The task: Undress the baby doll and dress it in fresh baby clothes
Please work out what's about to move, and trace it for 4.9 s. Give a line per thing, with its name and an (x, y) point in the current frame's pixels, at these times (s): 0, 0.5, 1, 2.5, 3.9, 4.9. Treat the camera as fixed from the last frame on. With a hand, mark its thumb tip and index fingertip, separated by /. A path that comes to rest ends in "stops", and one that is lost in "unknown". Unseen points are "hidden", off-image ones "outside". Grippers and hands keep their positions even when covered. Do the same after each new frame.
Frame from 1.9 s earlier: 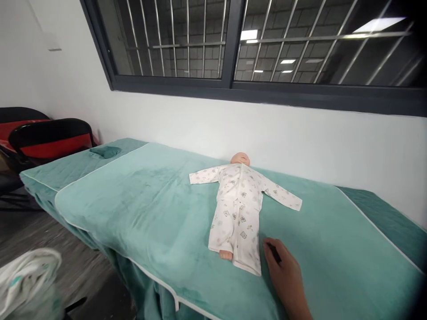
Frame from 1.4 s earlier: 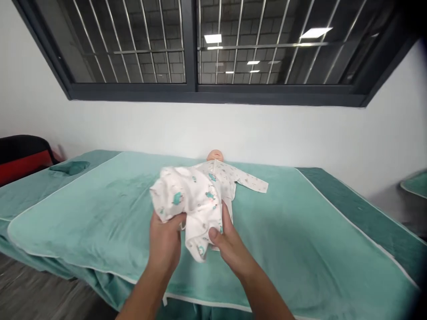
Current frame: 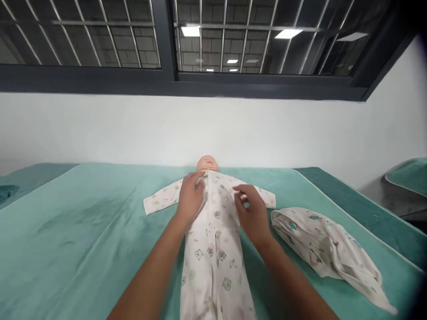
left hand: (201, 181)/(207, 174) (204, 176)/(210, 173) (204, 177)/(211, 171) (204, 186)/(212, 181) (207, 191)/(209, 195) (209, 193)/(214, 195)
right hand: (240, 192)/(234, 188) (215, 175)/(212, 175) (212, 175)/(211, 177) (216, 185)/(215, 188) (209, 197)/(216, 200) (216, 194)/(216, 197)

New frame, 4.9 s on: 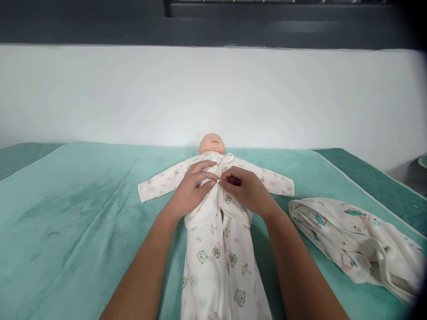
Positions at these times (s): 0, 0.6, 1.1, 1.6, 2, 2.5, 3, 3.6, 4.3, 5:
baby doll: (216, 197) (216, 197) (216, 197) (216, 197) (216, 197) (216, 197) (216, 197) (211, 194) (227, 194) (221, 193)
white baby shirt with green bear print: (215, 194) (218, 182) (245, 182) (240, 182) (249, 185) (247, 184) (261, 182) (175, 188) (181, 195) (180, 199)
left hand: (215, 181)/(221, 183) (202, 168)/(206, 171) (150, 169)/(150, 169) (183, 178)/(181, 169) (162, 173)/(165, 169) (159, 170)/(162, 168) (189, 168)/(188, 161) (168, 173)/(172, 167) (161, 181)/(168, 171) (176, 178)/(181, 162)
right hand: (224, 182)/(224, 186) (230, 174)/(232, 177) (272, 181)/(274, 185) (252, 177)/(249, 168) (272, 187)/(266, 182) (265, 176)/(262, 170) (224, 169)/(220, 161) (189, 169)/(189, 164) (196, 162)/(197, 163) (230, 156)/(228, 149)

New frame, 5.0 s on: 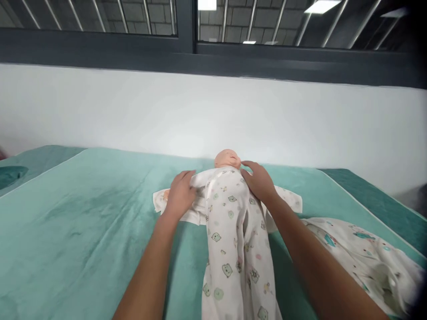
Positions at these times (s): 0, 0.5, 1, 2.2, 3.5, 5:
baby doll: (232, 204) (230, 188) (225, 203) (125, 186) stops
white baby shirt with green bear print: (196, 208) (267, 208) (264, 204) (264, 207) (264, 207) (220, 207)
white baby pants with green bear print: (237, 251) (237, 251) (237, 251) (232, 289) hidden (142, 317)
left hand: (191, 187)/(197, 172) (259, 191)/(260, 187) (245, 175)/(247, 170) (213, 222)/(208, 207) outside (118, 270)/(139, 243)
right hand: (243, 170)/(240, 163) (271, 181)/(267, 176) (285, 181)/(282, 171) unknown

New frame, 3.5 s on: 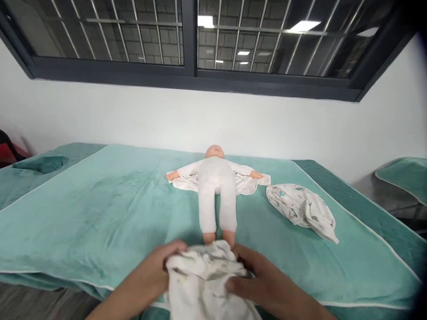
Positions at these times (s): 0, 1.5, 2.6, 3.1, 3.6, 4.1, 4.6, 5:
white baby shirt with green bear print: (244, 184) (213, 185) (126, 318) hidden hidden hidden hidden hidden
white baby pants with green bear print: (207, 283) (168, 210) outside hidden hidden hidden hidden hidden
white baby shirt with teal print: (300, 206) (300, 206) (300, 206) (300, 206) (289, 200) (349, 161) (294, 126) (245, 163)
white baby pants with teal print: (316, 217) (316, 217) (316, 217) (316, 217) (316, 217) (327, 213) (318, 210) (318, 210)
left hand: (188, 274)/(187, 263) (153, 202)/(163, 191) outside/(96, 310) unknown
right hand: (224, 289)/(217, 272) (207, 168)/(214, 168) outside/(124, 287) (206, 317)/(199, 306) (308, 208)/(307, 208) (366, 107)/(371, 106) (342, 39)/(344, 42) (287, 140)/(284, 138)

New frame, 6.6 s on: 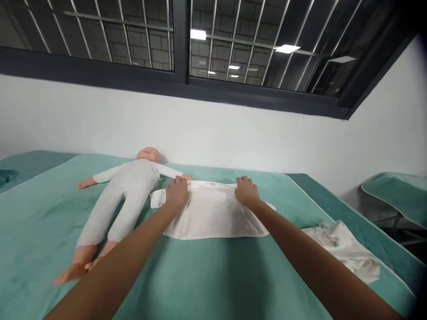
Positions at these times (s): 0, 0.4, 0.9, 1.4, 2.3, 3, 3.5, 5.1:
baby doll: (132, 181) (132, 181) (129, 180) (139, 175) (221, 209) (239, 218) (231, 221) (204, 206)
white baby shirt with teal print: (212, 210) (214, 210) (191, 212) (191, 212) (191, 212) (196, 214) (196, 213) (245, 212)
left hand: (189, 190)/(188, 184) (202, 204)/(202, 198) (117, 179)/(114, 182) (129, 171)/(139, 173) unknown
right hand: (239, 188)/(235, 181) (223, 206)/(222, 197) (160, 162)/(168, 160) (152, 148)/(154, 146) (212, 176)/(217, 168) (199, 191)/(199, 187) (191, 188)/(193, 186) (222, 198)/(225, 192)

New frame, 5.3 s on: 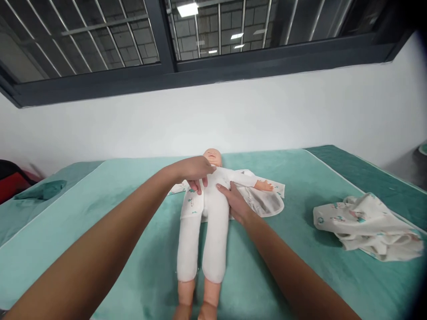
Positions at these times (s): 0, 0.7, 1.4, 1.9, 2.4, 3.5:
baby doll: (211, 197) (205, 199) (201, 202) (206, 195) (205, 198) (205, 198)
white baby shirt with teal print: (230, 194) (236, 197) (240, 190) (225, 189) (216, 187) (216, 187)
white baby pants with teal print: (367, 227) (367, 227) (367, 227) (367, 227) (367, 227) (241, 190)
left hand: (215, 170)/(210, 178) (235, 169)/(237, 166) (233, 171)/(233, 165) (218, 160)/(223, 160) (217, 172)/(217, 166) (201, 223)/(215, 204)
right hand: (219, 185)/(223, 177) (258, 176)/(261, 178) (261, 158)/(266, 164) (219, 177)/(219, 167) (256, 220)/(246, 203) (311, 84)/(317, 82)

